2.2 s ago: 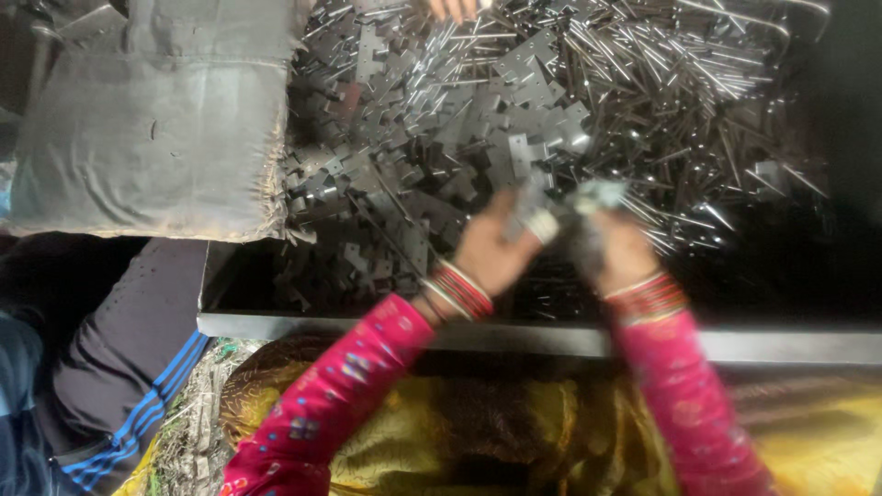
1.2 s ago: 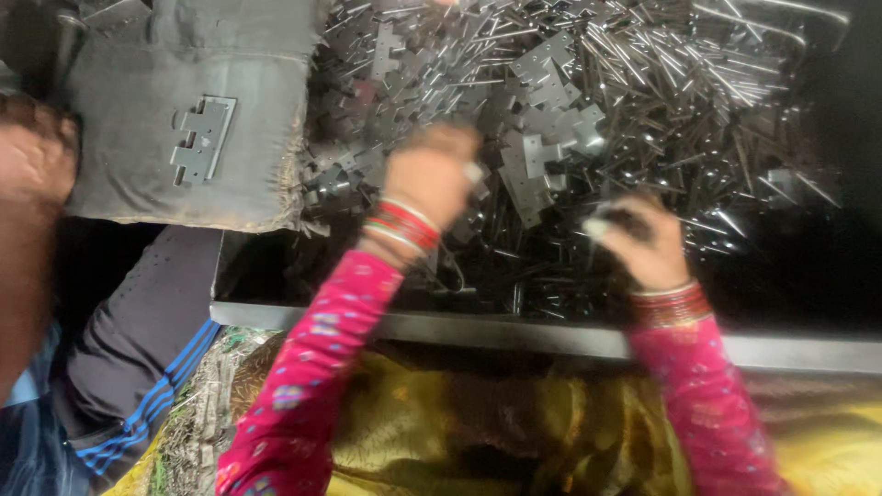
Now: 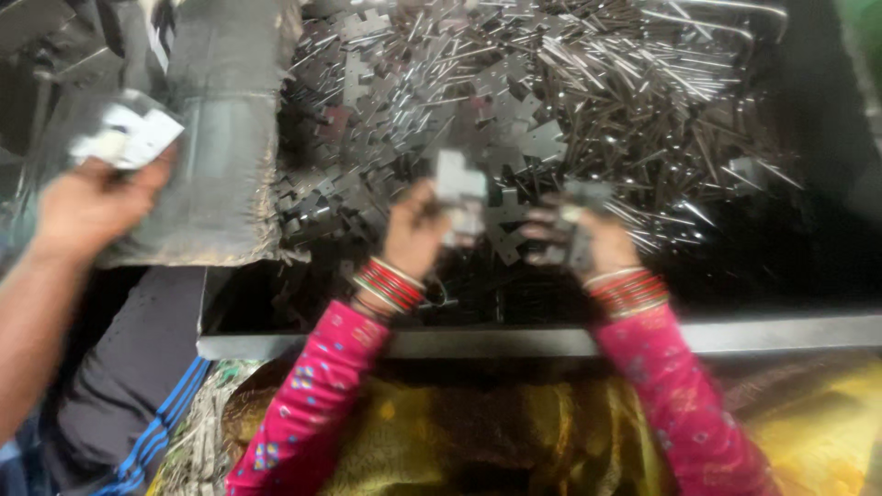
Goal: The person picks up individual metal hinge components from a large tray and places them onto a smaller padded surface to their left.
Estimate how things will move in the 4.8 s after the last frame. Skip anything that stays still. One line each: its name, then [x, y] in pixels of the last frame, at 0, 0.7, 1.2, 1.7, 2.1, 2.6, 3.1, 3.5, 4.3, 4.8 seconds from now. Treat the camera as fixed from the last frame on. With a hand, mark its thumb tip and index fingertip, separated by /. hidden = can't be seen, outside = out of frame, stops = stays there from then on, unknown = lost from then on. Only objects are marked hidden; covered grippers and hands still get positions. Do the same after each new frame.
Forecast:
notched metal hinge leaf: [460, 197] [547, 224] [439, 178] [176, 160] [180, 159] [180, 159] [180, 159] hidden hidden hidden
notched metal hinge leaf: [580, 227] [569, 220] [437, 168] [177, 152] [197, 149] [197, 149] [197, 149] hidden hidden hidden
notched metal hinge leaf: hidden hidden [493, 215] [493, 215] [493, 215] [474, 196] [408, 165] [516, 248] [184, 176] hidden
notched metal hinge leaf: hidden hidden hidden hidden hidden [605, 189] [710, 184] [526, 248] [202, 173] hidden
left hand: [454, 214]/[455, 185] [501, 265]/[509, 237] [435, 223]/[436, 185] [203, 175]/[193, 157] [477, 231]/[469, 196] [484, 231]/[481, 215] [394, 154]/[403, 146] [531, 257]/[514, 217] [435, 226]/[424, 197] [509, 311]/[507, 298]
right hand: [567, 209]/[547, 201] [723, 156]/[754, 166] [715, 183]/[731, 182] [728, 162]/[736, 157] [765, 169]/[749, 161] [595, 197]/[614, 178] [745, 150]/[732, 155] [538, 223]/[522, 230] [534, 307]/[536, 276] [542, 312]/[549, 284]

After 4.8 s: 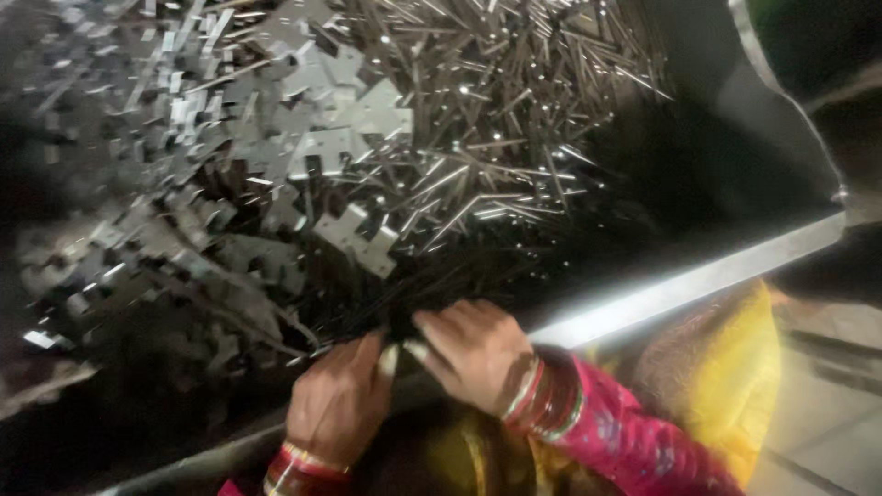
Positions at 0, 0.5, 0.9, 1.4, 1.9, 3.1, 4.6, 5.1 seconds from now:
notched metal hinge leaf: [357, 238] [357, 238] [357, 238] [357, 238] [357, 238] [365, 231] outside hidden
notched metal hinge leaf: hidden hidden hidden [610, 176] [553, 194] [547, 197] outside hidden
notched metal hinge leaf: hidden hidden hidden hidden hidden hidden [572, 129] [599, 165]
left hand: [386, 357]/[380, 338] [393, 365]/[377, 335] [384, 370]/[368, 342] [398, 355]/[379, 339] [385, 275]/[404, 236] [326, 255]/[317, 211] [257, 270]/[263, 233] [245, 259]/[254, 247]
right hand: [423, 354]/[421, 317] [431, 350]/[434, 322] [627, 192]/[649, 202] [622, 167]/[636, 178] [579, 203]/[578, 176] [558, 222]/[563, 201] [583, 125]/[581, 115] [582, 151]/[557, 142]

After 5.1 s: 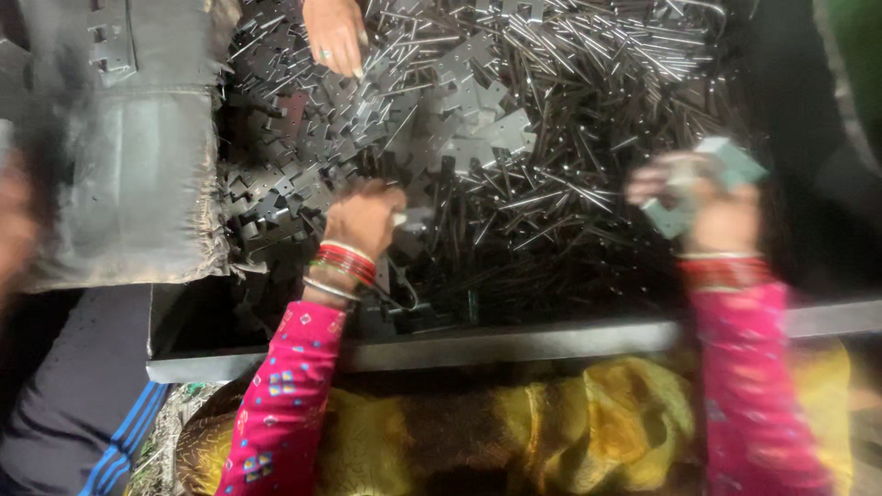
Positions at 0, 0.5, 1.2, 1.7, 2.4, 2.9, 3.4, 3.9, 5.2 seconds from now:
notched metal hinge leaf: [411, 218] [391, 166] [389, 194] [105, 154] hidden hidden hidden hidden [55, 221]
notched metal hinge leaf: [703, 186] [705, 179] [396, 189] [115, 148] hidden hidden hidden hidden [86, 213]
left hand: [389, 214]/[399, 207] [378, 164]/[382, 164] [400, 230]/[399, 186] [146, 189]/[136, 170] [517, 325]/[513, 297] [519, 324]/[507, 295] [517, 311]/[507, 290] [518, 298]/[498, 286] [516, 298]/[502, 285]
right hand: [690, 171]/[668, 164] [691, 157]/[696, 150] [604, 269]/[629, 236] [694, 275]/[716, 262] [815, 220]/[818, 198] [801, 354]/[806, 338] [636, 290]/[648, 270] [605, 281]/[619, 265] [681, 233]/[702, 222]

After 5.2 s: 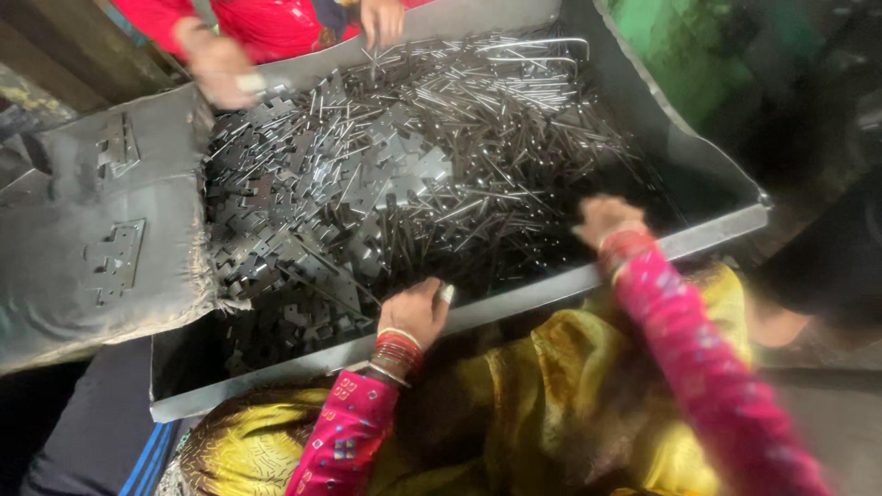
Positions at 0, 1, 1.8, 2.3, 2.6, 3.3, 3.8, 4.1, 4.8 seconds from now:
notched metal hinge leaf: hidden hidden hidden hidden [376, 247] [387, 240] [437, 273] [169, 187] [74, 222]
notched metal hinge leaf: hidden hidden [435, 275] [447, 257] [495, 217] [475, 244] [445, 270] [174, 184] [81, 222]
left hand: [448, 294]/[437, 288] [371, 270]/[367, 266] [379, 287]/[371, 259] [373, 279]/[373, 248] [370, 256]/[358, 235] [380, 238]/[397, 239] [444, 275]/[430, 252] [189, 229]/[172, 219] [398, 317]/[396, 308]
right hand: [574, 226]/[587, 215] [586, 171]/[586, 165] [465, 287]/[449, 267] [442, 274]/[450, 257] [482, 230]/[480, 228] [470, 229]/[457, 229] [445, 232]/[431, 253] [439, 300]/[447, 270] [432, 295]/[437, 276]

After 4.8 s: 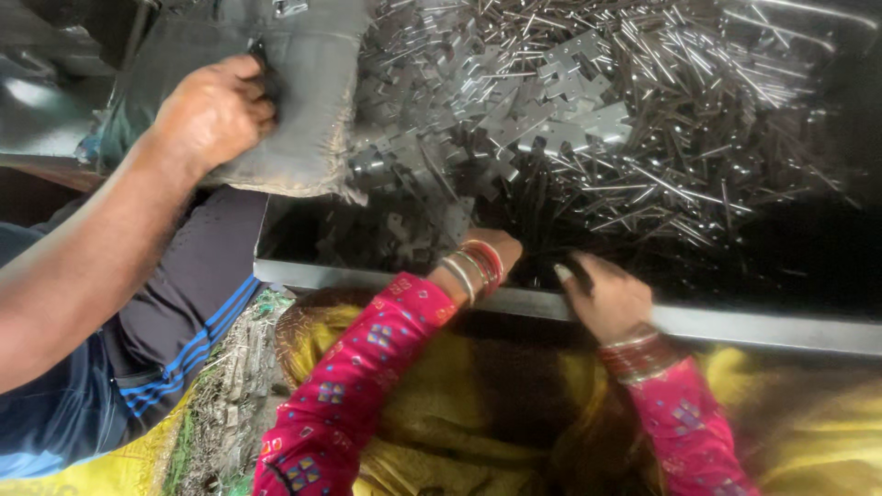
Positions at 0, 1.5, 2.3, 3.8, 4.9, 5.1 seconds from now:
left hand: [499, 271]/[500, 261] [539, 274]/[540, 257] [547, 269]/[546, 254] [400, 246]/[407, 205] [422, 245]/[430, 202] [513, 256]/[525, 213]
right hand: [561, 271]/[573, 253] [734, 302]/[775, 277] [741, 249]/[756, 241] [644, 244]/[661, 241] [638, 241]/[656, 242] [649, 244]/[666, 246]

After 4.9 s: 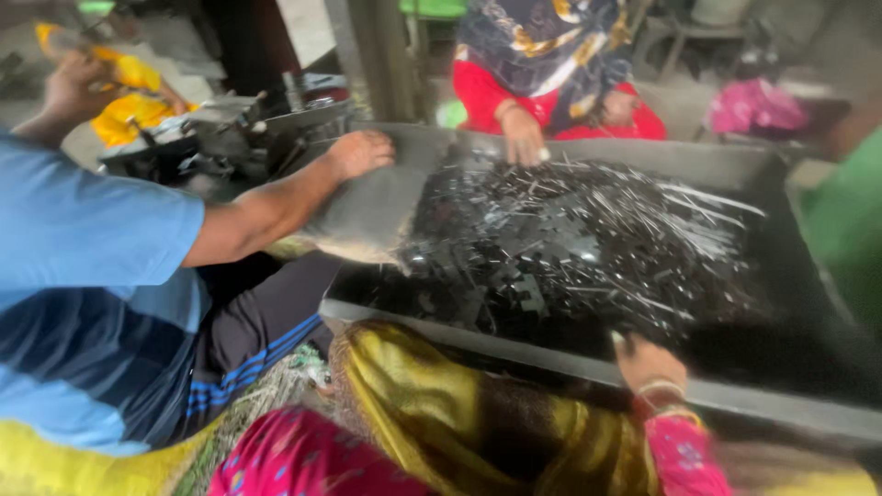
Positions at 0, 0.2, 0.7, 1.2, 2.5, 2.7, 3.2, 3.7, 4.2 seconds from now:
left hand: [470, 268]/[477, 246] [520, 281]/[529, 260] [514, 314]/[516, 302] [491, 300]/[483, 291] [499, 307]/[493, 299] [500, 309]/[494, 301] [500, 313]/[496, 304] stops
right hand: [615, 337]/[631, 345] [621, 337]/[637, 346] [625, 339]/[638, 348] [583, 359]/[588, 346] stops

